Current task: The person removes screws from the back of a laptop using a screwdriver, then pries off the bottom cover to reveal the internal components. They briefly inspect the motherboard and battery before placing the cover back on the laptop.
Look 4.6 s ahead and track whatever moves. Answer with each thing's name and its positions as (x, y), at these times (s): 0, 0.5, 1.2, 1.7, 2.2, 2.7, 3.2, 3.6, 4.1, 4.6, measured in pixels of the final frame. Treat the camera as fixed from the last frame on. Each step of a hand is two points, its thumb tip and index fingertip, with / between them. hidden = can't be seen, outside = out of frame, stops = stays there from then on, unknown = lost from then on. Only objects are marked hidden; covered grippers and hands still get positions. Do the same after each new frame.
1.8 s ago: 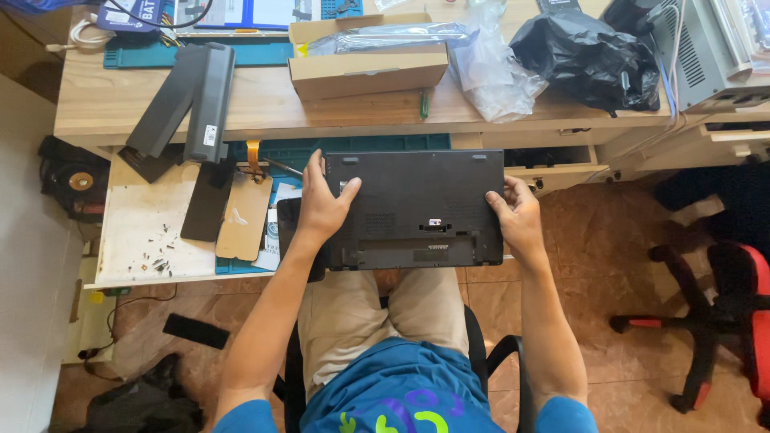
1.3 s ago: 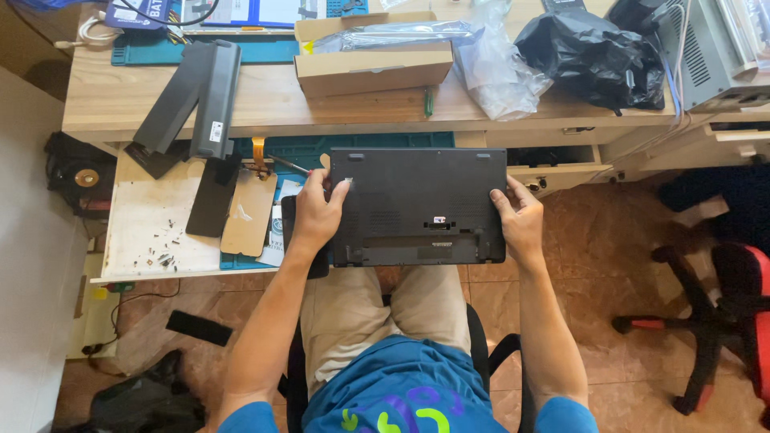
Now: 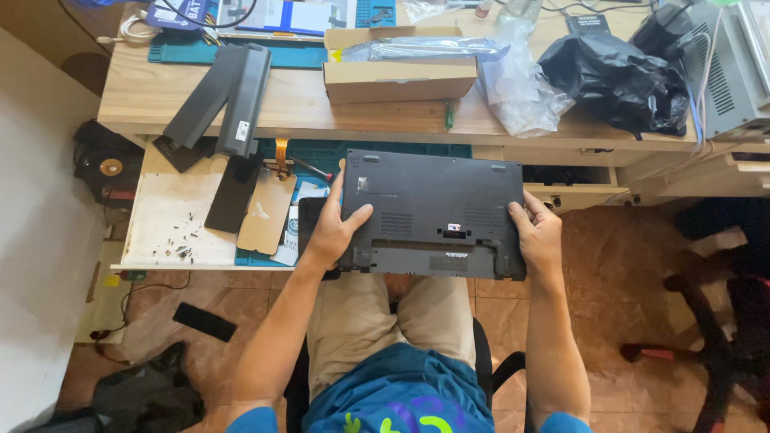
black laptop bottom cover: (433, 210) (371, 212) (224, 114) (209, 66) (208, 63) (211, 131) (204, 103) (174, 67) stops
left hand: (370, 204)/(348, 165) (284, 214)/(264, 172) (154, 145)/(113, 131) (159, 104)/(113, 113) (156, 112)/(117, 114) (135, 164)/(118, 142) (134, 130)/(116, 114) (125, 108)/(90, 102) (121, 99)/(126, 100) (136, 129)/(104, 138)
right hand: (512, 203)/(516, 187) (477, 221)/(465, 193) (476, 223)/(463, 204) (539, 241)/(532, 225) (533, 239)/(525, 227) (532, 239)/(524, 227) (531, 240)/(523, 228) (530, 239)/(522, 228) (514, 222)/(511, 209) (459, 183)/(455, 169)

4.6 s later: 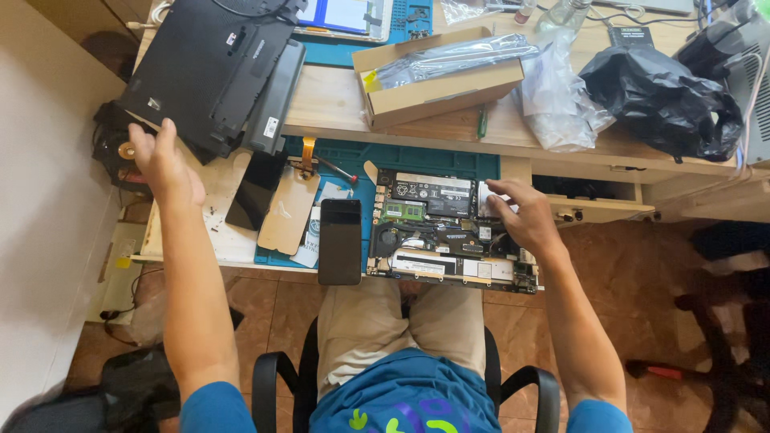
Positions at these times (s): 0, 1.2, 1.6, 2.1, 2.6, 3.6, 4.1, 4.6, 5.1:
left hand: (166, 122)/(132, 128) (454, 252)/(443, 220) (449, 256)/(440, 218) (415, 250)/(391, 203) (414, 250)/(394, 206) (469, 205)/(477, 204) (471, 213)/(470, 206) (474, 209)/(474, 204) (475, 218)/(477, 207)
right hand: (491, 197)/(487, 183) (498, 210)/(493, 197) (494, 208)/(490, 197) (485, 192)/(483, 177) (485, 198)/(481, 196) (526, 239)/(522, 231) stops

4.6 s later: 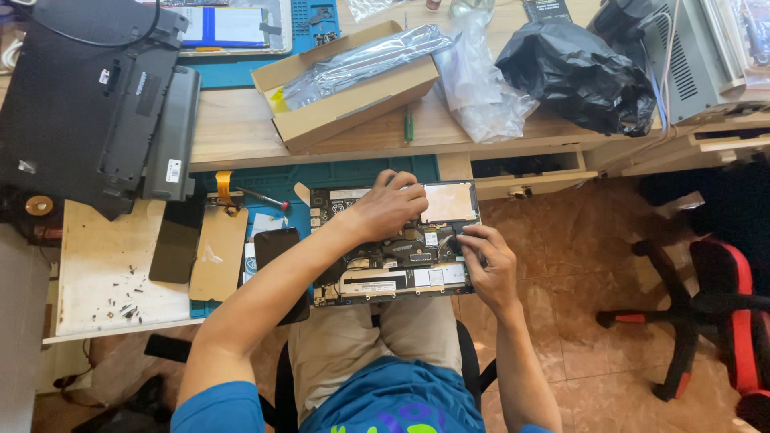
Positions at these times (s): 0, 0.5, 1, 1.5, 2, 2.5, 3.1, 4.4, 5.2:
left hand: (416, 217)/(414, 212) (418, 227)/(418, 215) (414, 222)/(414, 214) (418, 228)/(412, 220) (418, 223)/(413, 216) (416, 209)/(418, 205) (407, 206)/(409, 199) (104, 218)/(106, 212) (88, 193)/(104, 198)
right hand: (464, 245)/(458, 237) (463, 246)/(458, 238) (463, 245)/(457, 238) (462, 246)/(457, 238) (463, 247)/(458, 239) (463, 247)/(457, 240) (464, 248)/(459, 241) (482, 245)/(481, 233) (482, 245)/(481, 233)

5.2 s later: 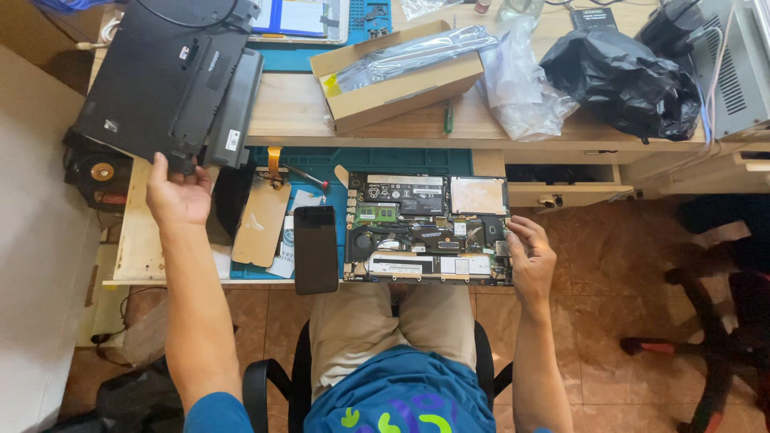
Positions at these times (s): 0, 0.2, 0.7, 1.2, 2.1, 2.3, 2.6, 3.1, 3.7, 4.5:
black laptop bottom cover: (162, 78) (161, 78) (161, 73) (152, 73) (51, 150) (13, 192) (74, 214) (425, 223) (429, 226) (430, 228)
left hand: (158, 152)/(169, 159) (157, 144)/(168, 157) (160, 151)/(159, 168) (145, 131)/(138, 142) (57, 238)/(51, 241) (36, 291)/(25, 275) (63, 338)/(40, 300) (342, 256)/(338, 243) (358, 246)/(341, 233) (364, 253)/(345, 226)
right hand: (509, 236)/(509, 223) (508, 236)/(508, 224) (507, 237)/(506, 226) (507, 238)/(507, 227) (506, 237)/(506, 227) (510, 237)/(504, 228) (515, 235)/(508, 226) (554, 244)/(541, 221) (514, 248)/(520, 232) (513, 252)/(517, 235)

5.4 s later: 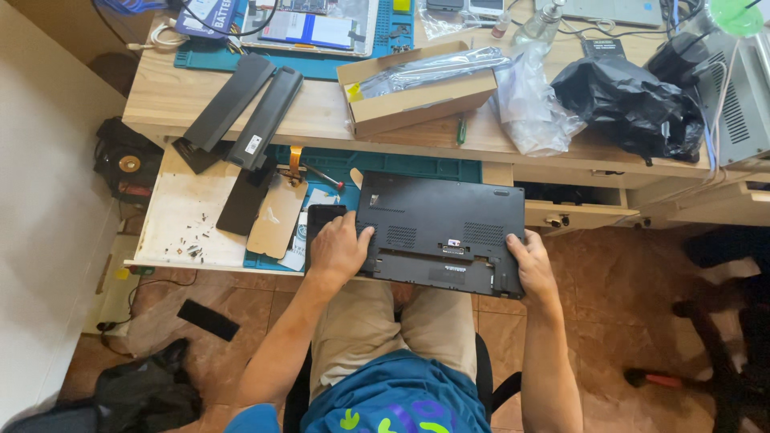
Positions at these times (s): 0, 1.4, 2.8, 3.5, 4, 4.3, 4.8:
black laptop bottom cover: (440, 230) (454, 235) (451, 217) (453, 226) stops
laptop body: (440, 236) (454, 241) (451, 217) (453, 226) stops
left hand: (371, 230)/(352, 216) (376, 232)/(382, 229) (370, 163)/(378, 169) (455, 182)/(436, 193) (456, 186)/(437, 193) (416, 176)/(402, 180) (382, 171)/(391, 175)
right hand: (510, 233)/(513, 228) (533, 232)/(525, 230) (543, 186)/(545, 176) (545, 202)/(543, 188) (495, 198)/(501, 188) (533, 191)/(531, 184) (546, 195)/(545, 181)

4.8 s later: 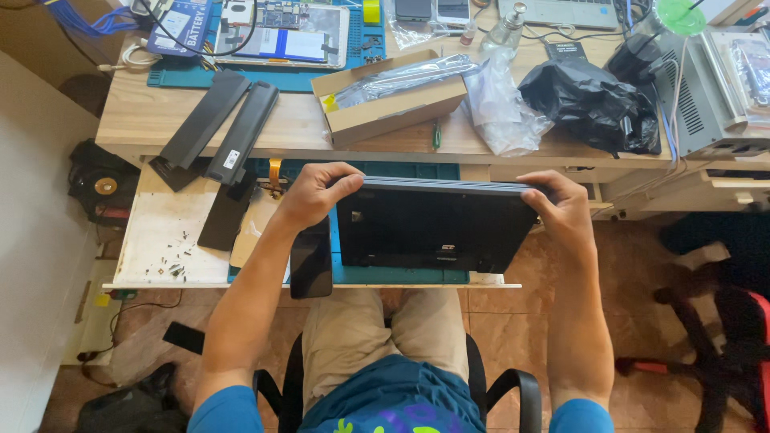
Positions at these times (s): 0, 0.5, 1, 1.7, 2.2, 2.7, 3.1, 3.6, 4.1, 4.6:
laptop body: (433, 226) (435, 217) (437, 237) (438, 243) (438, 237) (436, 234) (431, 232) stops
left hand: (360, 176)/(370, 180) (357, 226)/(356, 191) (359, 232)/(358, 208) (348, 266)/(347, 229) (359, 252)/(361, 237) (391, 252)/(394, 253) (407, 255)/(411, 256) (460, 263)/(462, 261) (476, 264)/(483, 258) (490, 259)/(497, 254)
right hand: (521, 191)/(518, 178) (493, 232)/(496, 228) (508, 244)/(505, 225) (523, 256)/(513, 224) (528, 244)/(513, 212) stops

